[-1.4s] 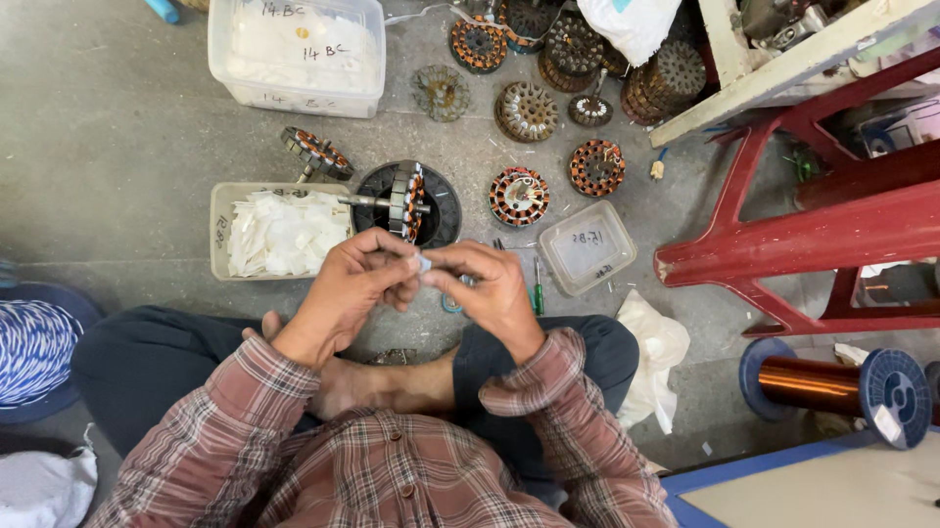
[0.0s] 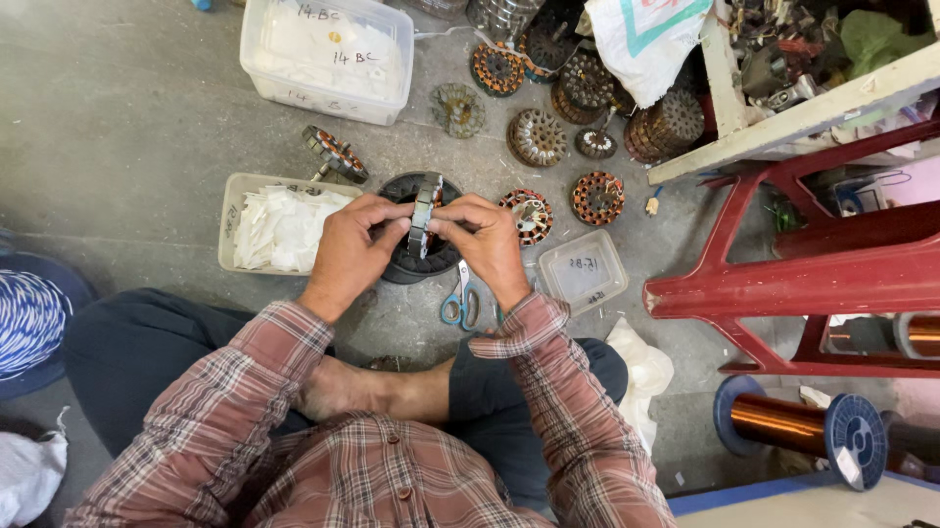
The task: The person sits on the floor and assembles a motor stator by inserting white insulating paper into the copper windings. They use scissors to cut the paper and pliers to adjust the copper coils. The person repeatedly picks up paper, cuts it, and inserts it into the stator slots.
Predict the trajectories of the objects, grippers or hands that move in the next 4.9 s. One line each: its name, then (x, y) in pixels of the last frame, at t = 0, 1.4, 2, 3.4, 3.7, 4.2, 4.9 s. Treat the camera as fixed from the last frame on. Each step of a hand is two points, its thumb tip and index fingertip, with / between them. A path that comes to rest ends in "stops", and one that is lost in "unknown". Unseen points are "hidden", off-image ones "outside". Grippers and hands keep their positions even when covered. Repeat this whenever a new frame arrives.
blue-handled scissors: (461, 298) (461, 298) (461, 298) (463, 279) (462, 283) (465, 279) (502, 291)
small white insulating paper piece: hidden hidden hidden hidden (311, 222) (314, 235) (418, 253)
left hand: (405, 226)/(413, 206) (399, 238)/(416, 216) (412, 230)/(413, 192) (329, 253)/(327, 235) (317, 234)/(317, 221) (321, 235)/(308, 237) (416, 260)/(417, 240)
right hand: (434, 226)/(434, 214) (447, 242)/(435, 220) (478, 265)/(480, 256) (455, 305)/(469, 272) (455, 303)/(468, 270) (459, 301)/(472, 271) (480, 336)/(493, 283)

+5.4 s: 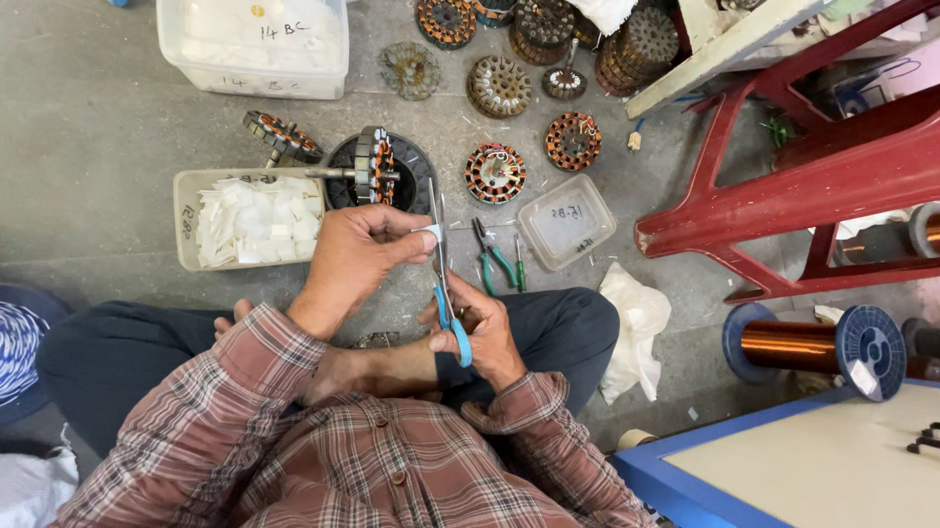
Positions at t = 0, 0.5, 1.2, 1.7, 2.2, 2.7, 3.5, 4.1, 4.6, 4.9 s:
blue-handled scissors: (444, 286) (443, 286) (457, 262) (440, 266) (438, 275) stops
small white insulating paper piece: (432, 233) (430, 235) (424, 235) (397, 228) (407, 252) (389, 239) (379, 185) (381, 181) (371, 184) (370, 183)
left hand: (426, 239)/(426, 226) (427, 241)/(426, 227) (418, 240)/(420, 227) (386, 234)/(388, 224) (398, 251)/(398, 243) (380, 235)/(374, 233) (372, 216)/(357, 184) (354, 193)/(357, 171) stops
right hand: (431, 345)/(438, 266) (428, 345)/(441, 269) (431, 287)/(459, 228) (439, 257)/(444, 239) (417, 247)/(417, 240) (397, 253)/(390, 225) (382, 183)/(386, 170) (397, 186)/(395, 177) (386, 190)/(385, 179) (385, 187)/(383, 177)

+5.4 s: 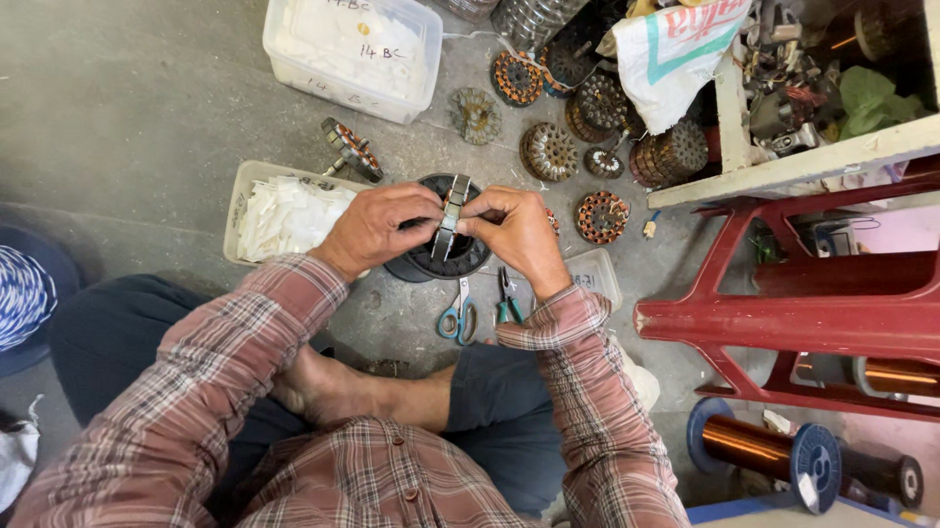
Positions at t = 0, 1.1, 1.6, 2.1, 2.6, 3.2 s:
left hand: (434, 230)/(437, 217) (442, 220)/(440, 214) (435, 222)/(439, 215) (436, 235)/(446, 221) (438, 271)/(476, 173) (449, 271)/(464, 177)
right hand: (461, 227)/(464, 219) (465, 223)/(473, 218) (465, 231)/(466, 219) (466, 240)/(467, 226) (487, 302)/(490, 292) (464, 317)/(473, 308)

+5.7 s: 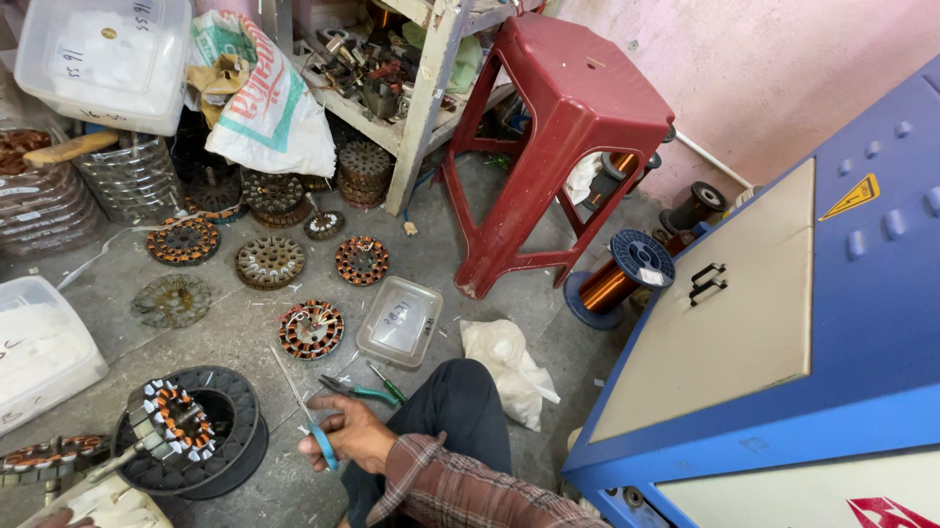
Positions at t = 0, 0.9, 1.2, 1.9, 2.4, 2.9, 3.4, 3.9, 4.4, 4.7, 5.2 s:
copper-wound stator with shaft and white paper inserts: (173, 421) (173, 421) (173, 421) (173, 421) (173, 421) (173, 421) (173, 421) (173, 421) (147, 424) (150, 423) (157, 422)
blue-handled scissors: (308, 418) (246, 480) (254, 478) (261, 476) (292, 421) (298, 442) (283, 462) stops
small white insulating paper piece: hidden (177, 453) (192, 450) (194, 452) (191, 453) (183, 475) (211, 471) (186, 470) (134, 437) (134, 439) (144, 431)
left hand: (120, 490)/(97, 484) (173, 462)/(170, 446) (189, 459)/(183, 442) (193, 457)/(190, 443) (174, 469)/(183, 454) (165, 487)/(172, 475) (196, 486)/(195, 475) (172, 477)/(172, 473) (148, 464)/(121, 455) (146, 466)/(121, 453) (146, 470)/(116, 446)
right hand: (306, 447)/(310, 408) outside/(240, 460) outside/(245, 457) outside/(250, 458) (277, 457)/(273, 391) (285, 433)/(282, 414) (225, 459)/(220, 453) (198, 474)/(185, 456) (146, 431)/(138, 421) (140, 431)/(136, 419) (170, 422)/(156, 409)

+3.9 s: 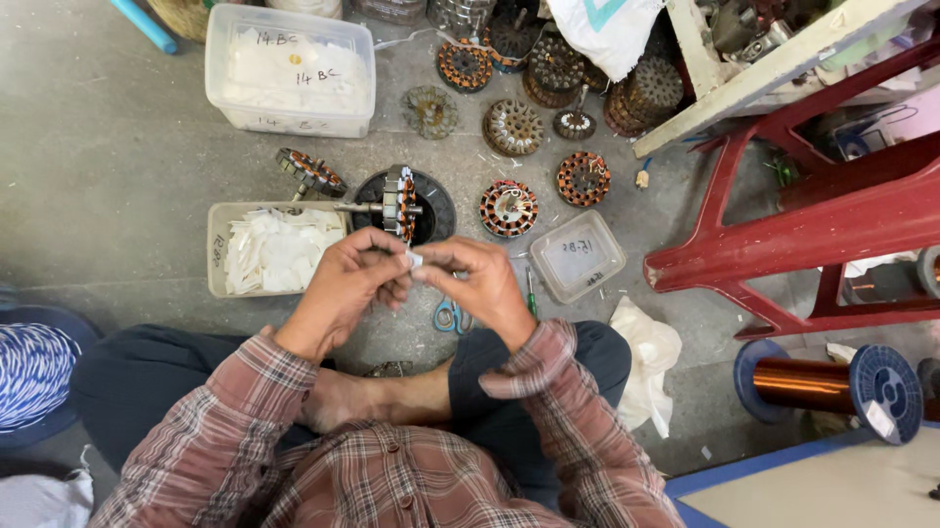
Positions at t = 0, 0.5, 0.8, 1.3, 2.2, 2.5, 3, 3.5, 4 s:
small white insulating paper piece: (413, 260) (396, 209) (393, 210) (400, 209) (395, 216) (395, 215) (401, 214) (403, 214) (391, 207)
left hand: (401, 258)/(401, 254) (389, 234)/(377, 214) (388, 235)/(378, 213) (388, 238)/(382, 206) (378, 228)/(381, 218) (380, 227)/(376, 215) (382, 214)/(383, 211) (388, 213)/(383, 207) (376, 214)/(376, 207)
right hand: (420, 270)/(419, 250) (406, 211)/(404, 199) (402, 208)/(403, 197) (417, 215)/(413, 198) (407, 222)/(408, 212) (410, 221)/(411, 213) (420, 207)/(420, 201) (418, 208)/(422, 206) (408, 211)/(407, 201)

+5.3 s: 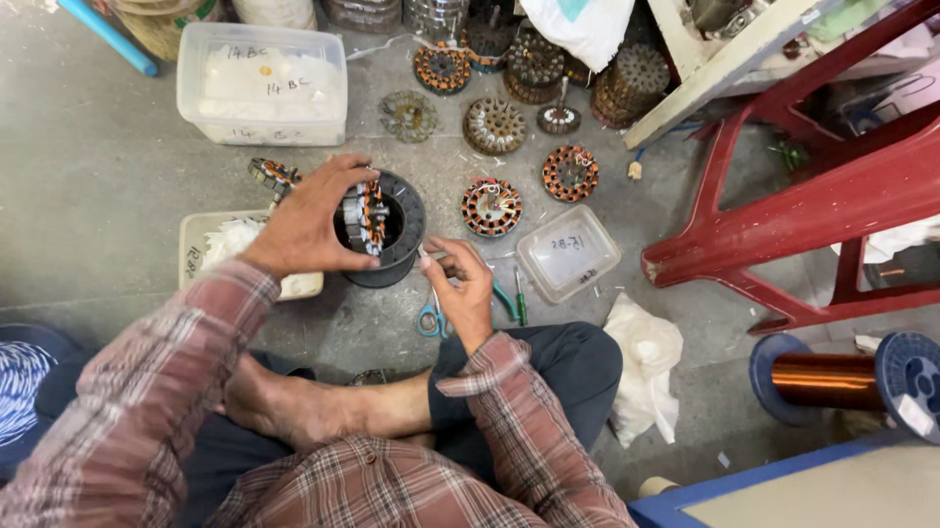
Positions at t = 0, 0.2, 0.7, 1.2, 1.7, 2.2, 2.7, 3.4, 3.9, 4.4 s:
copper-wound stator with shaft and white paper inserts: (366, 217) (381, 229) (428, 293) (513, 390) outside hidden hidden hidden hidden hidden
left hand: (373, 265)/(369, 166) (393, 290)/(355, 175) (369, 277)/(434, 279) (448, 387)/(478, 397) (415, 364)/(423, 355) outside/(410, 515) outside outside/(615, 524) outside/(490, 490) (285, 223)/(242, 175)
right hand: (426, 261)/(432, 239) (433, 281)/(444, 259) (424, 385)/(442, 342) (541, 420)/(556, 403) outside outside outside outside (314, 377)/(310, 381) (252, 356)/(229, 378)

